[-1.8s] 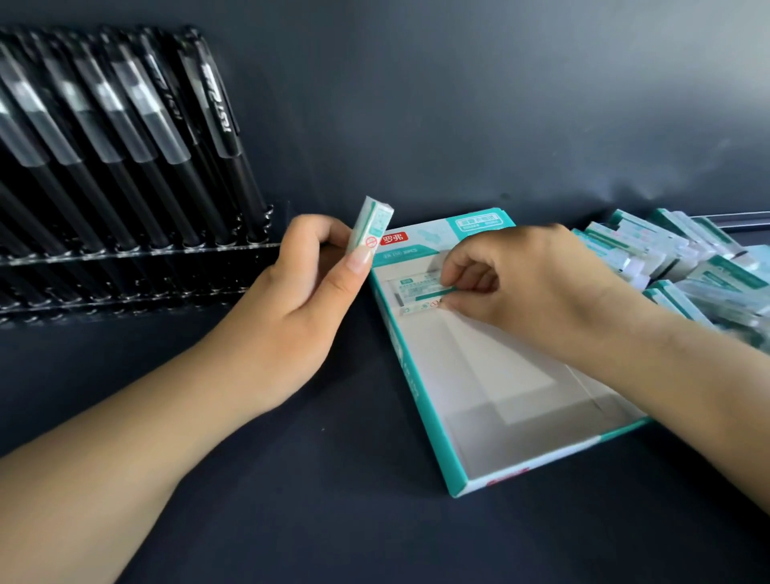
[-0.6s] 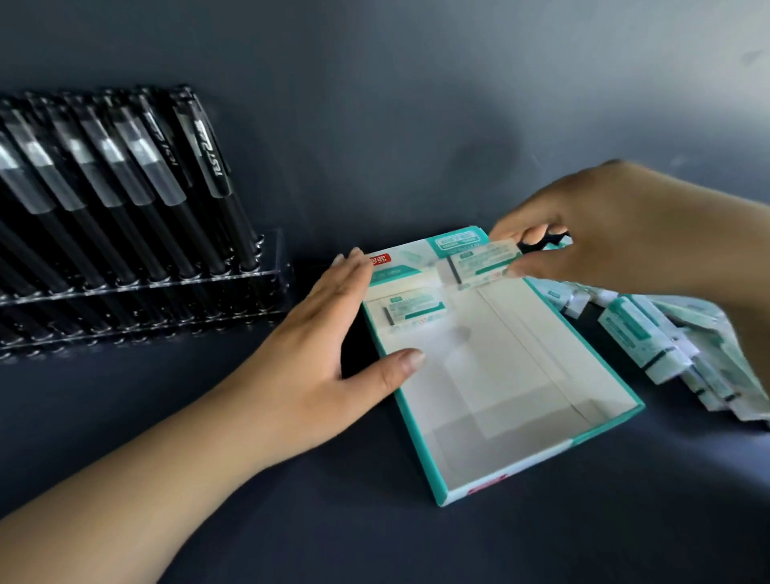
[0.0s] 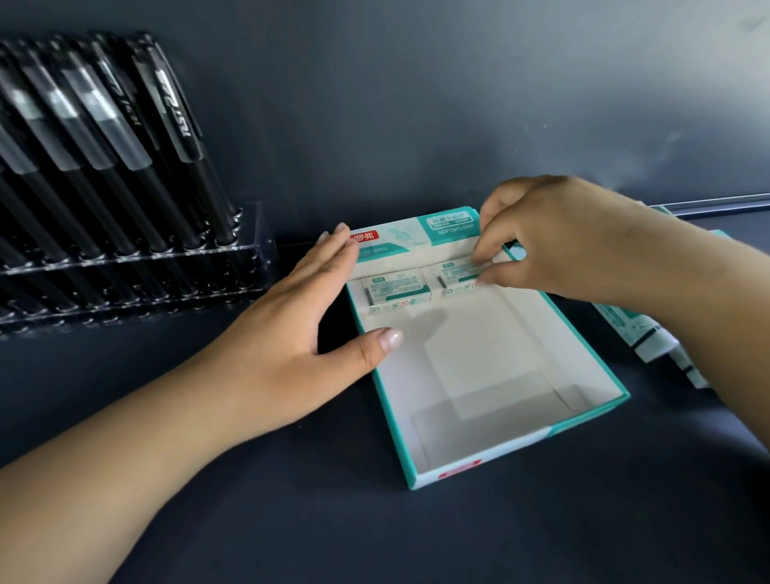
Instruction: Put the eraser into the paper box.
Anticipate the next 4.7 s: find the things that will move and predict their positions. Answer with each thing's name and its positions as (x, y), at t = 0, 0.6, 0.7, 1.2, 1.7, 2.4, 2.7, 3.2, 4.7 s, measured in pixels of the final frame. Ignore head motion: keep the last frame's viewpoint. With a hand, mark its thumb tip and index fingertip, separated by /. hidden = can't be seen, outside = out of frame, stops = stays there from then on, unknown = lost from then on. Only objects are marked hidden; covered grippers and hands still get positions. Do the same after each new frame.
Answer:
white eraser in teal sleeve: hidden hidden hidden (651, 318) (708, 276) (601, 323) (441, 292) (448, 247) (406, 317)
white eraser in teal sleeve: hidden hidden hidden hidden (681, 295) (543, 377) (351, 324) (256, 248) (326, 310)
left hand: (394, 352)/(357, 212) (378, 312)/(357, 218) (368, 302)/(360, 214) (666, 337)/(680, 269) (679, 304)/(687, 277) (619, 307)/(614, 301) (417, 339)/(430, 263) (291, 269)/(258, 229) (326, 334)/(327, 290)
right hand: (468, 263)/(466, 260) (475, 249)/(468, 241) (537, 226)/(533, 226) (696, 344)/(668, 291) (760, 309)/(713, 298) (626, 339)/(575, 273) (444, 339)/(401, 298) (458, 273)/(434, 224) (418, 318)/(410, 296)

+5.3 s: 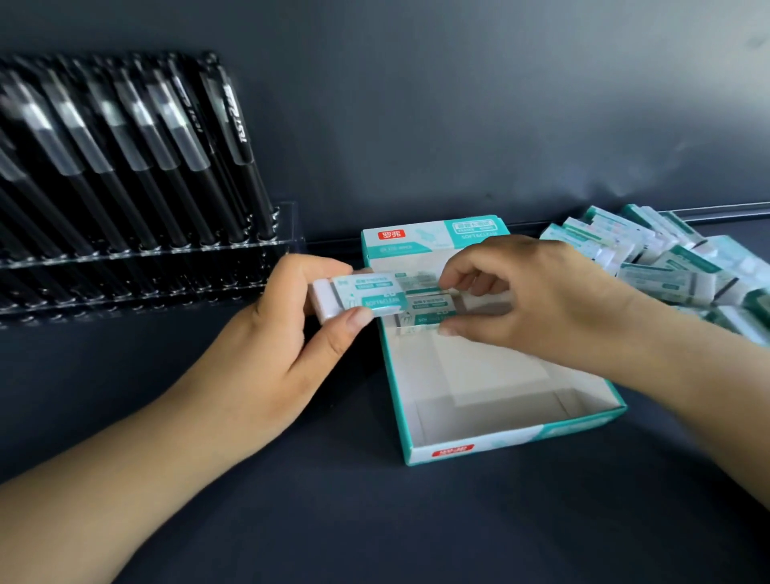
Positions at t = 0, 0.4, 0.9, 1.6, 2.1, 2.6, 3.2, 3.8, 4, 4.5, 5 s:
white eraser in teal sleeve: (359, 296) (401, 313) (498, 293) (489, 302) (486, 299) (497, 303) (497, 303) (497, 303) (497, 303) hidden hidden
white eraser in teal sleeve: hidden hidden hidden hidden hidden (606, 253) (578, 248) (566, 263) (569, 266) outside (611, 322)
white eraser in teal sleeve: hidden hidden hidden hidden hidden (538, 270) (538, 270) (527, 278) (520, 279) (697, 114) (455, 240)
white eraser in teal sleeve: hidden hidden hidden hidden hidden (694, 289) (662, 283) stops
left hand: (366, 316)/(375, 287) (424, 351)/(419, 265) (441, 418)/(416, 261) (442, 452)/(412, 267) (430, 435)/(408, 251) (557, 325)/(521, 293) (571, 283)/(592, 221) (562, 290)/(553, 260) (566, 292)/(544, 272) outside (648, 285)/(543, 323)
right hand: (428, 324)/(427, 288) (421, 331)/(390, 289) (494, 290)/(478, 275) (495, 287)/(503, 271) (494, 290)/(505, 289) (692, 219)/(675, 222) (666, 294)/(642, 252) (668, 297)/(645, 256) (672, 296)/(649, 257) (762, 253)/(712, 249) (590, 402)/(572, 421)

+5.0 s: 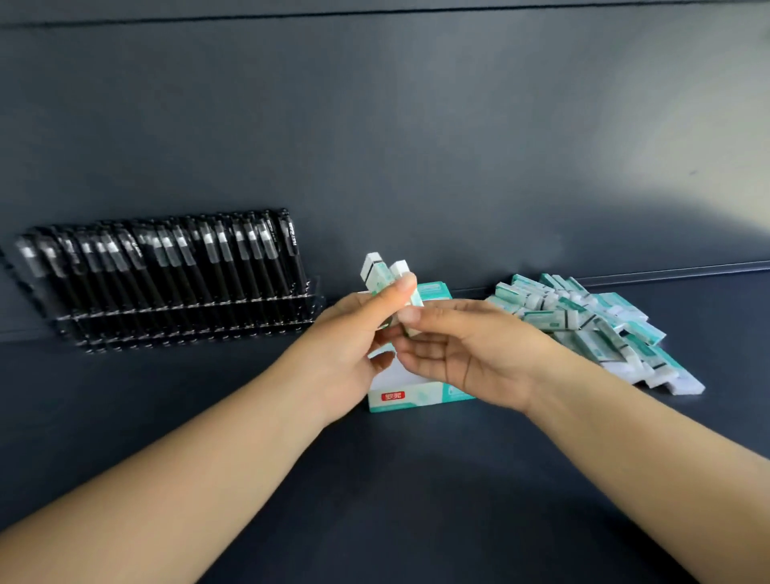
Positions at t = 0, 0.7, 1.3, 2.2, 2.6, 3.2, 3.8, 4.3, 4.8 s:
white eraser in teal sleeve: (407, 293) (408, 315) (429, 321) (424, 334) (402, 350) (392, 353) (389, 352) (386, 340) (386, 340)
white eraser in teal sleeve: (379, 279) (342, 331) (352, 348) (336, 342) (327, 321) (337, 338) (340, 342) (348, 330) (409, 321)
left hand: (418, 281)/(405, 306) (339, 318)/(367, 330) (341, 345)/(357, 315) (339, 350)/(340, 319) (336, 326)/(321, 304) (334, 335)/(342, 327) (330, 341)/(343, 336) (357, 335)/(354, 318) (383, 336)/(384, 295)
right hand: (399, 318)/(393, 323) (417, 315)/(407, 326) (439, 316)/(420, 310) (420, 344)/(409, 318) (394, 348)/(401, 327) (402, 348)/(403, 344) (403, 353)/(396, 351) (400, 323)/(403, 299) (411, 327)/(413, 318)

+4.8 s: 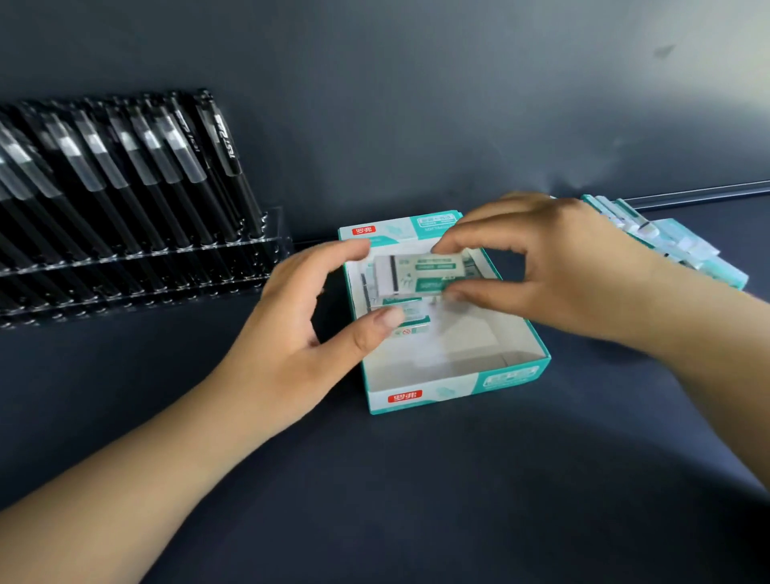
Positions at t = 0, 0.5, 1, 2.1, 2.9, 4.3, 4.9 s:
white eraser in teal sleeve: (421, 273) (466, 305) (463, 303) hidden hidden hidden hidden
white eraser in teal sleeve: hidden hidden hidden hidden (666, 294) (504, 279) (412, 303)
white eraser in teal sleeve: hidden hidden hidden hidden (635, 319) (463, 305) (388, 330)
left hand: (401, 320)/(392, 242) (384, 350)/(395, 274) (387, 339)/(395, 274) (617, 302)/(613, 292) (690, 335)/(652, 271) (501, 331)/(516, 246) (377, 351)/(368, 267)
right hand: (437, 294)/(431, 272) (473, 299)/(452, 274) (470, 294)/(464, 275) (638, 255)/(622, 251) (695, 256)/(670, 256) (509, 272)/(509, 234) (413, 321)/(402, 282)

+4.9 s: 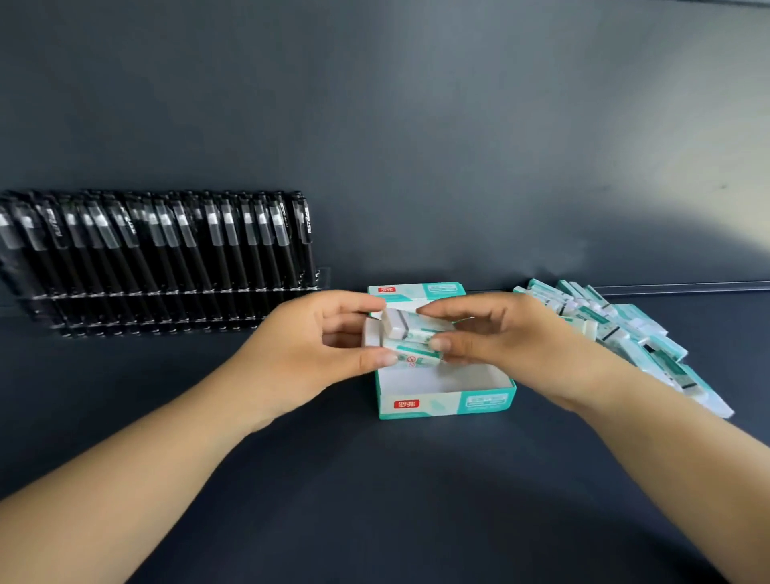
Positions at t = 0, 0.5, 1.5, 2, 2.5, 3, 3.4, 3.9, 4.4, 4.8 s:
white eraser in teal sleeve: (419, 326) (455, 346) (416, 380) (417, 378) (418, 379) (394, 382) stops
white eraser in teal sleeve: (402, 346) (345, 324) (361, 334) (368, 338) (371, 337) (430, 314) (467, 352) (474, 370) (453, 369) (459, 379)
left hand: (394, 360)/(393, 304) (343, 339)/(334, 312) (362, 352)/(338, 323) (361, 351)/(346, 322) (374, 344)/(356, 320) (442, 338)/(422, 299) (431, 381)/(433, 331) (427, 393)/(431, 328) (397, 394)/(413, 310) (436, 349)/(437, 329)
right hand: (419, 341)/(414, 313) (446, 351)/(440, 323) (422, 386)/(419, 372) (425, 387)/(423, 375) (427, 385)/(426, 375) (441, 335)/(425, 307) (471, 363)/(464, 346) (484, 375)/(479, 365) (451, 364)/(442, 358) (520, 306)/(520, 314)

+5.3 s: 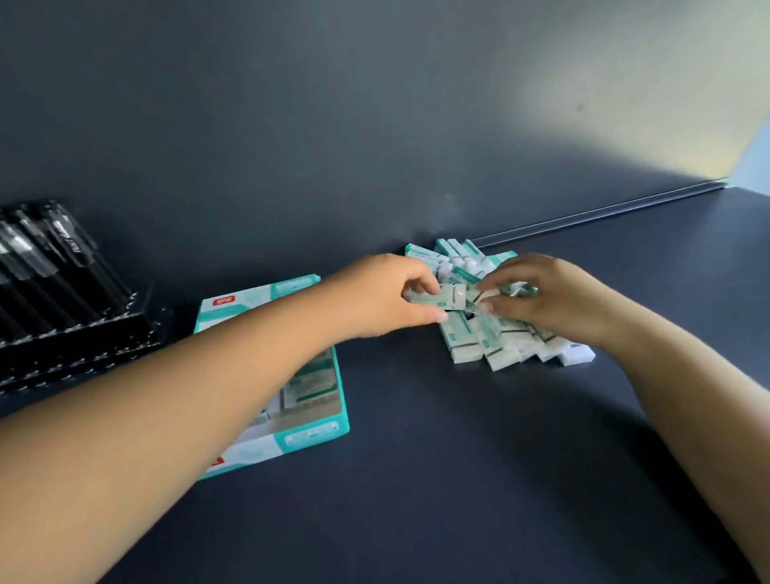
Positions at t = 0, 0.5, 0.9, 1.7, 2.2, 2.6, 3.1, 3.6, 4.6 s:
white eraser in teal sleeve: hidden (472, 288) (486, 287) (392, 269) (205, 326) (280, 330) (249, 406) (224, 431) (154, 504)
white eraser in teal sleeve: hidden hidden (467, 285) (362, 269) (202, 364) (125, 373) (142, 398) (142, 400) (129, 435)
white eraser in teal sleeve: (437, 296) (437, 297) (454, 303) hidden hidden hidden hidden hidden hidden
left hand: (447, 312)/(441, 292) (444, 316)/(440, 296) (473, 302)/(477, 279) (416, 269)/(425, 269) (191, 381)/(226, 315) (151, 399)/(130, 344) (171, 416)/(139, 378) (169, 421)/(136, 380) (162, 448)/(115, 396)
right hand: (474, 302)/(467, 288) (474, 304)/(463, 279) (498, 323)/(503, 304) (356, 317)/(375, 241) (231, 346)/(203, 340) (292, 348)/(283, 340) (266, 404)/(238, 378) (237, 418)/(226, 412) (170, 437)/(186, 395)

